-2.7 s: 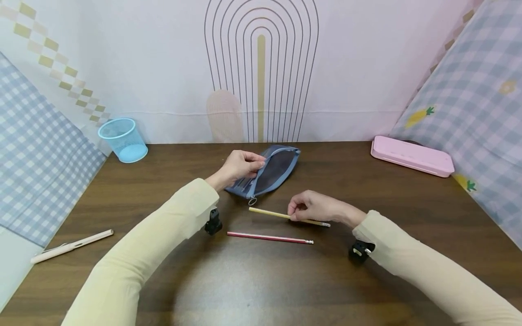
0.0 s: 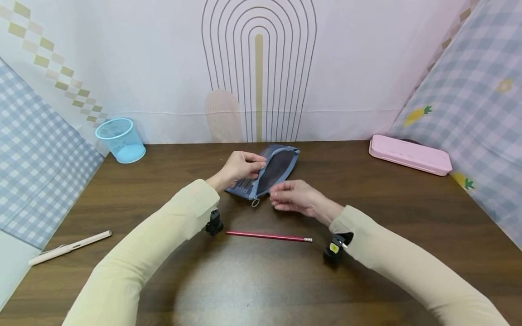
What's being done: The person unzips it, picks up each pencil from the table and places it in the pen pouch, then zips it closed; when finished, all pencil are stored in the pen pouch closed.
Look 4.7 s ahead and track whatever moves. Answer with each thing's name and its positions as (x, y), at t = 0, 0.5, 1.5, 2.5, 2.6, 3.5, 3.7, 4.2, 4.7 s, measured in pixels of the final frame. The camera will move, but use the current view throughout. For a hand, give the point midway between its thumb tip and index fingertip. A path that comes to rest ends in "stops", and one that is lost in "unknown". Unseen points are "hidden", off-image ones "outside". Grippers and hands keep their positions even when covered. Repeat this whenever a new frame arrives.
red pencil: (269, 236) (269, 236) (269, 238) (289, 191) (287, 188) (272, 176) (272, 176) hidden hidden
right hand: (272, 195) (269, 231) (273, 239) (288, 189) (286, 184) (277, 171) (275, 171) (283, 172) (307, 160)

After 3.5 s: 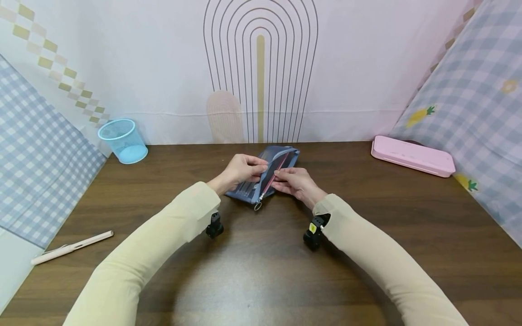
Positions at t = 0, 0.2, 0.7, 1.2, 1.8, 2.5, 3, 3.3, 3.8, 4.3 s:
left hand: (269, 167) (269, 167) (268, 166) (266, 167) (266, 169) (265, 175) (265, 179) (252, 175) (237, 183) (238, 178)
right hand: (278, 172) (276, 172) (284, 173) (308, 160) (306, 163) (306, 168) (307, 169) (309, 170) (311, 172) (313, 174)

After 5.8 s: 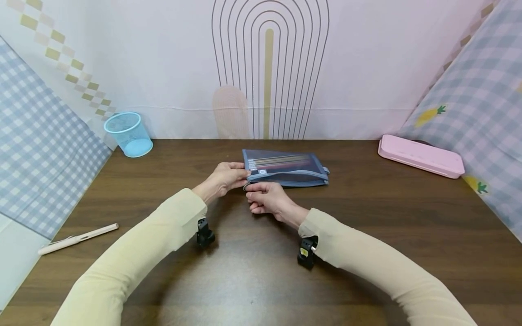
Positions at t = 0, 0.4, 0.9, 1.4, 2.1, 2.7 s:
right hand: (247, 193) (251, 194) (272, 182) (300, 178) (331, 179) (323, 170)

